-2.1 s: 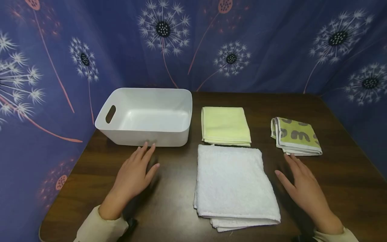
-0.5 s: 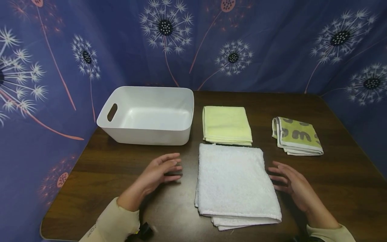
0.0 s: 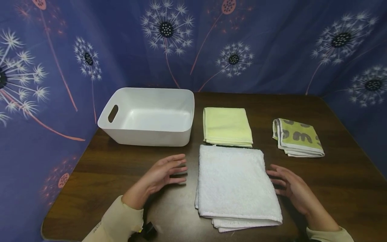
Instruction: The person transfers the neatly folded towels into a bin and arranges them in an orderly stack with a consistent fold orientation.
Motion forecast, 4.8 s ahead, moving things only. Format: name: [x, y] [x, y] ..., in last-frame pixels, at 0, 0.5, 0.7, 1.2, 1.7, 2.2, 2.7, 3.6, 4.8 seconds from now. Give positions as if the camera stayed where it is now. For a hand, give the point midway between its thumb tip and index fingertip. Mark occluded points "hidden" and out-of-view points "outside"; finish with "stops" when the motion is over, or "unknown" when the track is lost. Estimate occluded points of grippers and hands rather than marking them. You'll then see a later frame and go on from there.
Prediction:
left hand: [186, 160] [189, 162] [191, 162] [196, 165] [204, 168] [207, 168] [206, 168] [206, 166] [203, 162]
right hand: [280, 168] [276, 170] [274, 170] [272, 172] [272, 173] [271, 173] [270, 174] [271, 173] [272, 169]

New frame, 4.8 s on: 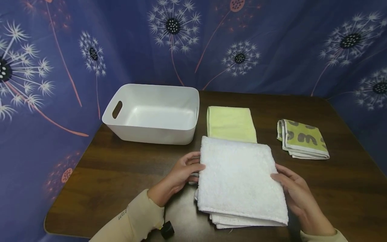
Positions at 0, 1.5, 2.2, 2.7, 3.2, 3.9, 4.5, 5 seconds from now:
white folded towel: [239, 181] [242, 177] [242, 176] [243, 174] [243, 171] [243, 169] [242, 166] [240, 164]
left hand: [207, 161] [209, 156] [208, 154] [207, 152] [206, 149] [206, 146] [204, 142] [203, 141]
right hand: [277, 170] [282, 167] [283, 164] [284, 161] [285, 160] [287, 156] [287, 154] [286, 153]

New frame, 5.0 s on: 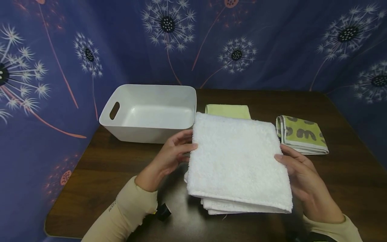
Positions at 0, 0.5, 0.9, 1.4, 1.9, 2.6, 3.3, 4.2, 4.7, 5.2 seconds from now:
white folded towel: [238, 162] [237, 161] [236, 160] [234, 158] [230, 155] [229, 153] [228, 152] [225, 150] [221, 149] [219, 146]
left hand: [200, 139] [198, 138] [198, 137] [196, 136] [193, 133] [192, 131] [191, 130] [188, 128] [185, 126] [184, 124]
right hand: [282, 150] [283, 149] [281, 148] [280, 145] [276, 143] [274, 141] [275, 139] [270, 138] [266, 135] [264, 134]

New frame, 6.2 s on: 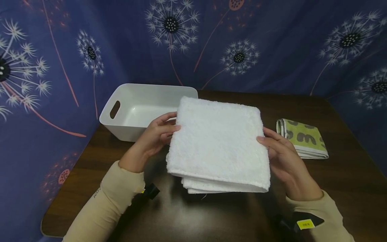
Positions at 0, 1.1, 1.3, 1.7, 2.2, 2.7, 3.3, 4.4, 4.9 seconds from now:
white folded towel: [219, 144] [214, 140] [212, 140] [210, 138] [208, 137] [206, 135] [201, 133] [193, 127] [189, 124]
left hand: [183, 120] [178, 117] [177, 117] [174, 115] [173, 114] [170, 113] [166, 111] [158, 106] [155, 103]
right hand: [263, 131] [258, 127] [257, 126] [254, 125] [252, 124] [249, 121] [246, 119] [236, 112] [233, 110]

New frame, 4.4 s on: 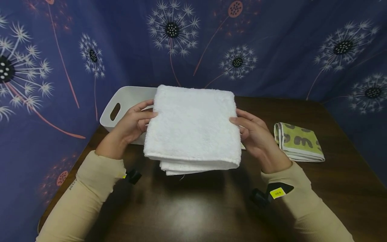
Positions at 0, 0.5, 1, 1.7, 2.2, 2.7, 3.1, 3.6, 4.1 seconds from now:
white folded towel: [193, 128] [190, 126] [186, 123] [180, 119] [175, 115] [172, 110] [169, 106] [166, 101] [161, 97]
left hand: [159, 108] [157, 105] [154, 102] [149, 98] [145, 93] [142, 88] [140, 85] [137, 80] [134, 77]
right hand: [235, 114] [232, 112] [228, 109] [222, 106] [217, 104] [214, 99] [210, 95] [206, 91] [200, 87]

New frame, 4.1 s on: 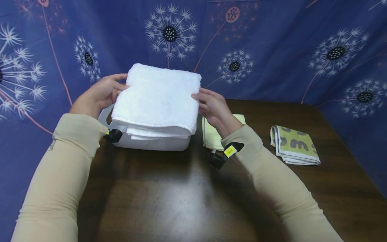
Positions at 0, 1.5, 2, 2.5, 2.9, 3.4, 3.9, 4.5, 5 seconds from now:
white folded towel: [160, 100] [155, 102] [153, 107] [153, 108] [154, 109] [152, 113] [155, 117] stops
left hand: [131, 80] [130, 83] [130, 90] [130, 95] [131, 100] [129, 108] [129, 107] [136, 99] [145, 97]
right hand: [198, 91] [188, 94] [186, 99] [184, 102] [185, 106] [181, 110] [179, 109] [186, 102] [194, 99]

